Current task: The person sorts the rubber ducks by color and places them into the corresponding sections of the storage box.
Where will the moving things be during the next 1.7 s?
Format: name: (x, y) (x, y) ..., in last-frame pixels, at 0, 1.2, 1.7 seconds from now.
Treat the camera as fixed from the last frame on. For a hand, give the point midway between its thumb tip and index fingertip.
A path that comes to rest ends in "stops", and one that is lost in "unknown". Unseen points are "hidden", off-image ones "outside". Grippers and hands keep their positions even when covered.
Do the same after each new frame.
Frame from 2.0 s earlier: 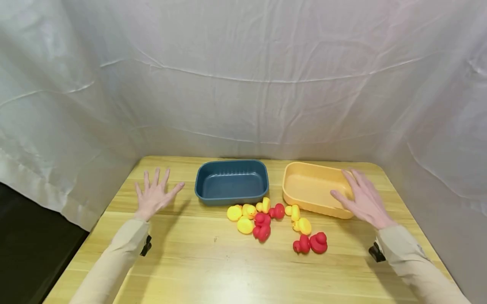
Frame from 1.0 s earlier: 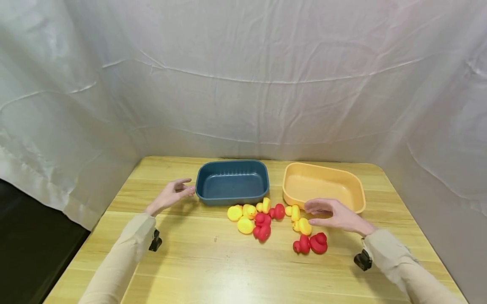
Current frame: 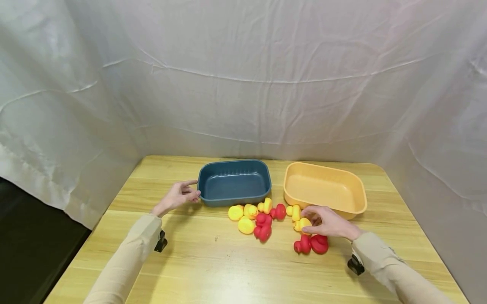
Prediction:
yellow rubber duck: (304, 225) (293, 204) (277, 192)
right hand: (302, 225) (294, 205) (278, 192)

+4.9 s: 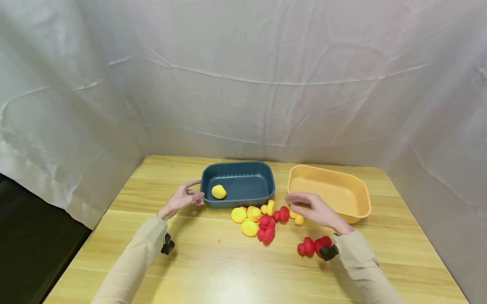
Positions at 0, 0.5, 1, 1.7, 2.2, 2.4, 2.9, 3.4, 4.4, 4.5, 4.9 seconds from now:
yellow rubber duck: (298, 217) (298, 217) (298, 216) (298, 219) (299, 224) (297, 226) (296, 229) (297, 229) (297, 229) (297, 229) (294, 226)
right hand: (288, 202) (302, 213) (302, 215) (300, 218) (301, 218) (300, 218) (299, 221) (299, 223) (297, 224) stops

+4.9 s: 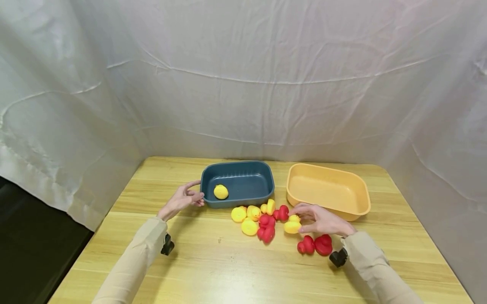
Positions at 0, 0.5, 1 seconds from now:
yellow rubber duck: (293, 225) (288, 212) (280, 194)
right hand: (293, 222) (289, 212) (283, 194)

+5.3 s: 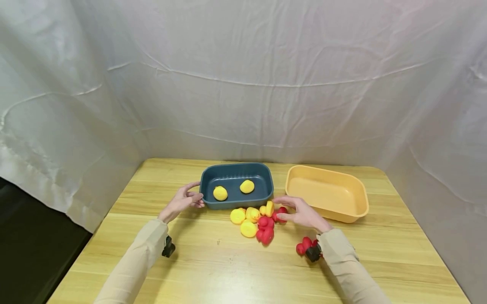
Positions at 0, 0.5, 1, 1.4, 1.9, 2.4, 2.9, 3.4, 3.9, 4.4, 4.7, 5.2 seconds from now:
yellow rubber duck: (267, 209) (267, 210) (269, 212) (269, 213) (270, 214) (269, 216) (269, 216) (269, 217) (269, 212) (269, 206) (269, 196) (268, 183)
right hand: (276, 208) (273, 212) (274, 212) (272, 211) (273, 214) (271, 215) (270, 216) (270, 217) (270, 213) (269, 207) (269, 197) (269, 184)

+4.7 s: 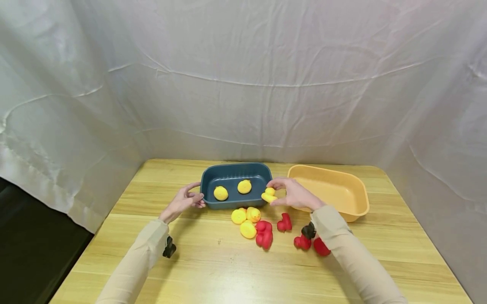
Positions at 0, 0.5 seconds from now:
yellow rubber duck: (269, 196) (268, 183)
right hand: (269, 197) (269, 184)

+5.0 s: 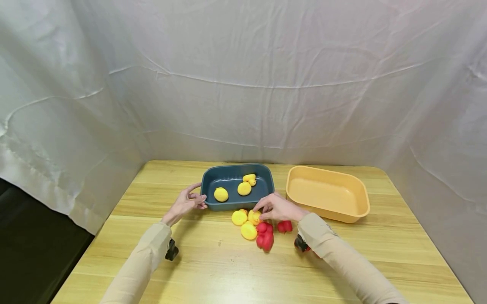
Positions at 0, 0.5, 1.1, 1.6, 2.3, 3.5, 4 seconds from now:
yellow rubber duck: (255, 217) (257, 218) (258, 221) (258, 218) (256, 209) (261, 191) (262, 185)
right hand: (257, 216) (258, 218) (258, 223) (259, 219) (257, 210) (261, 189) (261, 183)

